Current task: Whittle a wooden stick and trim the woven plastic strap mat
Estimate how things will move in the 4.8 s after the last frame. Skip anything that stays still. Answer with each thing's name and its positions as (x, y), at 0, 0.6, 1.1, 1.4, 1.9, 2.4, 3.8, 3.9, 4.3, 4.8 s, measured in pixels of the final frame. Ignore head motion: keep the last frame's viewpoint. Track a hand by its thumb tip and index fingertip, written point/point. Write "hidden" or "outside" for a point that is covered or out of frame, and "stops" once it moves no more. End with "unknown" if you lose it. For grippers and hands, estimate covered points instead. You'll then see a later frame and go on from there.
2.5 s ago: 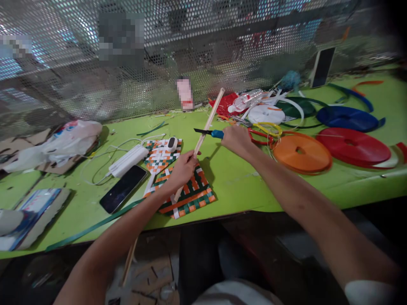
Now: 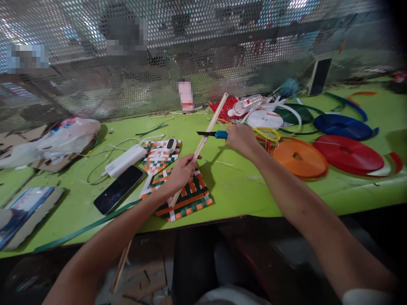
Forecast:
long pale wooden stick: (200, 147) (202, 154) (190, 141) (181, 149) (186, 141) (188, 143) (196, 144) (196, 143) (199, 147) (195, 144)
blue utility knife: (221, 135) (243, 117) (242, 119) (248, 113) (255, 108) (230, 121) (209, 148) stops
left hand: (199, 160)/(201, 160) (201, 163)/(204, 164) (191, 153)/(193, 152) (186, 150)/(187, 149) (187, 152)/(189, 150) (188, 153)/(192, 152) (194, 154)/(192, 161) (194, 154)/(191, 162) stops
right hand: (225, 137)/(228, 137) (246, 125)/(248, 124) (239, 125)/(245, 126) (245, 120)/(247, 125) (248, 115)/(250, 119) (230, 129)/(232, 122) (207, 151)/(211, 149) (211, 149)/(212, 149) stops

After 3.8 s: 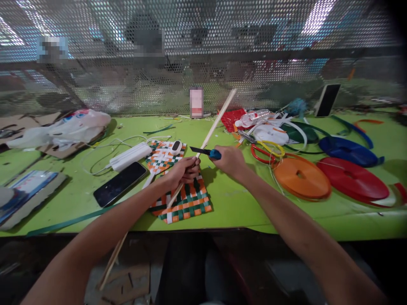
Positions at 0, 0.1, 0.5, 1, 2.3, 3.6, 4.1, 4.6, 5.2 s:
blue utility knife: (214, 154) (215, 153) (213, 153) (215, 152) (253, 134) (210, 152) (213, 152) (219, 147) (225, 146)
right hand: (212, 157)/(215, 156) (215, 155)/(217, 156) (215, 155)/(216, 156) (217, 155)/(217, 155) (250, 137)/(251, 136) (208, 155)/(211, 157) (216, 154)/(216, 157) (223, 147)/(223, 147) (228, 141)/(228, 143)

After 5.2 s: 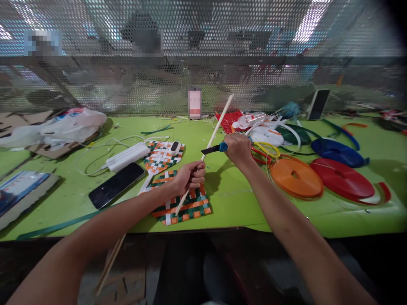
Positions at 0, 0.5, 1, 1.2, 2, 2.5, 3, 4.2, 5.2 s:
long pale wooden stick: (205, 154) (205, 153) (204, 152) (203, 151) (207, 152) (197, 142) (199, 151) (198, 159) (200, 156)
blue utility knife: (223, 147) (225, 145) (228, 144) (227, 143) (231, 144) (262, 135) (214, 151) (216, 151) (218, 146)
left hand: (204, 161)/(197, 169) (204, 161)/(197, 168) (203, 160)/(197, 167) (203, 159)/(195, 166) (204, 161)/(197, 169) (194, 157)/(187, 166) (199, 159)/(191, 168) (200, 163)/(193, 169) (201, 160)/(195, 166)
right hand: (226, 142)/(226, 144) (228, 140)/(228, 143) (231, 139)/(231, 141) (231, 139)/(231, 140) (232, 136)/(232, 140) (258, 137)/(260, 138) (213, 154)/(214, 155) (219, 153)/(220, 153) (222, 147)/(223, 148)

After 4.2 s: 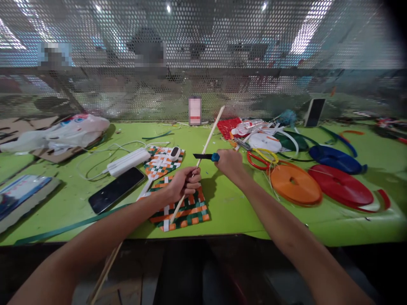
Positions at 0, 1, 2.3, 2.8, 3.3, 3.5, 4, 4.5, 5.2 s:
long pale wooden stick: (198, 164) (200, 162) (197, 161) (199, 159) (205, 161) (208, 160) (199, 159) (199, 161) (197, 166)
blue utility knife: (215, 157) (217, 152) (226, 147) (224, 152) (228, 145) (230, 144) (214, 156) stops
left hand: (199, 168)/(192, 174) (201, 166)/(194, 171) (200, 167)/(192, 174) (200, 167)/(192, 174) (202, 167)/(199, 178) (205, 170)/(204, 180) (201, 165)/(195, 175) stops
right hand: (218, 159)/(219, 158) (222, 153)/(222, 153) (234, 151)/(232, 150) (224, 156)/(223, 156) (215, 142)/(215, 148) (217, 139)/(219, 144) (215, 159)/(216, 158) (218, 159)/(218, 160) (218, 155)/(219, 157)

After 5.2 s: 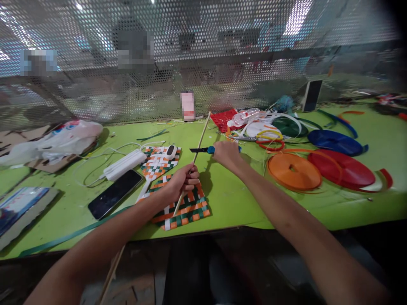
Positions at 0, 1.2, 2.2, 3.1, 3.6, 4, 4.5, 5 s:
long pale wooden stick: (193, 163) (199, 160) (189, 154) (196, 156) (194, 163) stops
blue utility knife: (211, 150) (218, 146) (235, 134) (210, 153) stops
right hand: (215, 150)/(216, 151) (221, 146)/(220, 147) (237, 139)/(238, 138) (214, 157)/(215, 158) (214, 156)/(215, 156) (214, 154)/(216, 154) (215, 155)/(217, 155) (215, 156)/(215, 157)

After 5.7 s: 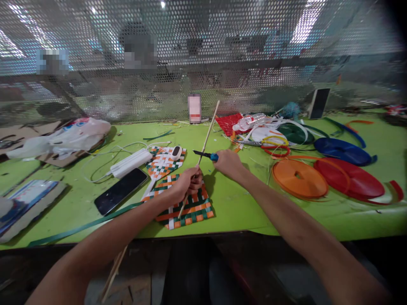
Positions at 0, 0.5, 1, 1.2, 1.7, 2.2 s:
blue utility knife: (214, 157) (214, 157) (215, 155) (215, 154) (217, 152) (236, 141)
right hand: (217, 161)/(217, 162) (217, 161)/(217, 162) (218, 159)/(219, 158) (218, 158)/(219, 157) (221, 153)/(222, 153) (240, 146)/(242, 145)

